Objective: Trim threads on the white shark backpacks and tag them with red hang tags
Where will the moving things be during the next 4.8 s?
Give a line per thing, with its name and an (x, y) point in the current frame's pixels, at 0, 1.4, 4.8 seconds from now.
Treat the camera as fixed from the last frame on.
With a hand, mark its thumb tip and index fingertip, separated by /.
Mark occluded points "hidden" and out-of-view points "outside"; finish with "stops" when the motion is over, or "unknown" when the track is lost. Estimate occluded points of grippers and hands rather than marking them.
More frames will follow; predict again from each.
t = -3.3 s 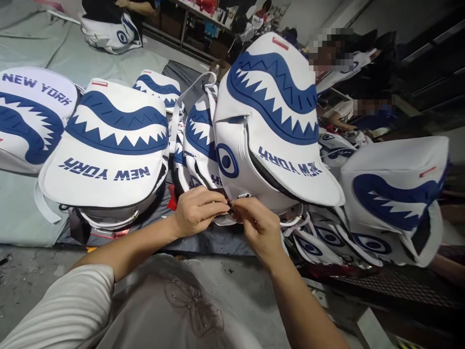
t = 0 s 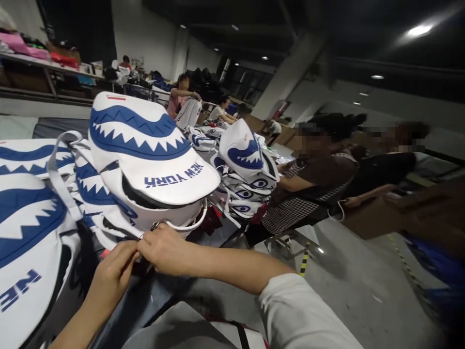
left hand: (135, 255)/(148, 249) (146, 249)/(152, 249) (140, 256)/(141, 249)
right hand: (146, 260)/(139, 249) (153, 243)/(151, 249) (142, 244)/(141, 238)

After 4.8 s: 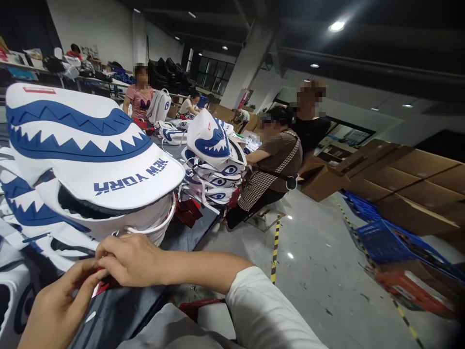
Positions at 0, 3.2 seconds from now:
left hand: (96, 276)/(100, 267) (166, 283)/(166, 287)
right hand: (95, 263)/(96, 256) (216, 230)/(215, 230)

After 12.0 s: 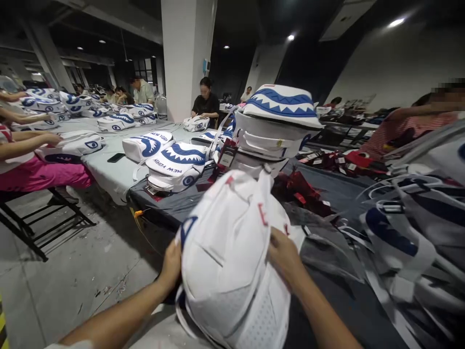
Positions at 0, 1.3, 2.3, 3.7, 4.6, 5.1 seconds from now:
white shark backpack: (232, 262) (240, 247) (238, 248) (234, 236) (238, 232) (232, 228)
green thread trimming tool: hidden hidden (324, 317) (260, 255) (316, 248) (305, 280)
left hand: (177, 235)/(184, 232) (250, 280)/(258, 259) (264, 263)/(266, 255) (259, 240)/(256, 242) (252, 217)/(261, 212) (260, 249)/(258, 250)
right hand: (264, 240)/(256, 228) (244, 255)/(241, 253) (309, 290)/(313, 280) (270, 250)/(259, 243) (290, 229)/(284, 228) (285, 259)/(281, 269)

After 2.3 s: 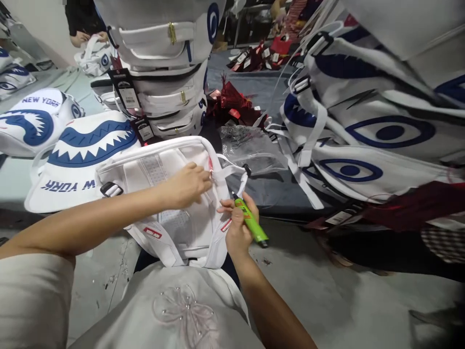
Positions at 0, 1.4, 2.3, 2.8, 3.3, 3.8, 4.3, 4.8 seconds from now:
white shark backpack: (173, 204) (170, 191) (166, 189) (165, 185) (160, 182) (158, 177) (162, 176) (164, 189)
green thread trimming tool: (251, 221) (201, 194) (235, 165) (237, 196) (227, 194) (227, 190) (230, 188) (216, 202)
left hand: (204, 201)/(202, 193) (193, 182)/(192, 185) (179, 163)/(185, 152) (198, 189)/(197, 191) (197, 188)/(197, 196) (199, 186)/(199, 193) (202, 186)/(199, 191) (195, 189)/(182, 182)
right hand: (237, 207)/(241, 194) (207, 185)/(198, 184) (210, 158)/(208, 158) (220, 187)/(219, 197) (211, 185)/(212, 191) (212, 182)/(212, 190) (211, 181)/(213, 189) (200, 193)/(207, 172)

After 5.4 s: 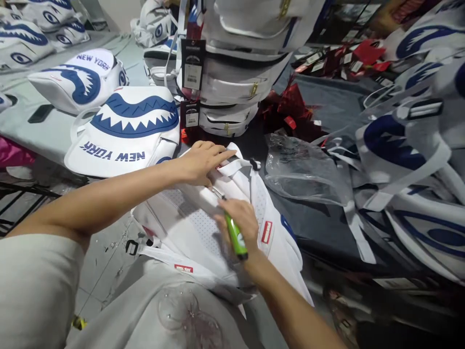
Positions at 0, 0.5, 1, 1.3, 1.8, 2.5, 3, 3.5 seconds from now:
white shark backpack: (214, 228) (212, 221) (210, 215) (211, 215) (208, 214) (206, 219) (211, 220) (215, 210)
green thread trimming tool: (234, 233) (238, 207) (227, 190) (235, 195) (231, 198) (224, 195) (215, 190) (210, 188)
left hand: (211, 181)/(233, 155) (213, 187)/(236, 156) (218, 180)/(230, 153) (217, 179)/(229, 154) (219, 176)/(229, 155) (198, 183)/(220, 149) (192, 174)/(210, 147) (190, 172)/(202, 141)
right hand: (216, 213)/(216, 202) (223, 204)/(219, 192) (218, 195)/(217, 186) (226, 198)/(223, 194) (229, 197)/(218, 196) (219, 195)/(211, 188) (210, 190)/(204, 182) (205, 188)/(200, 180)

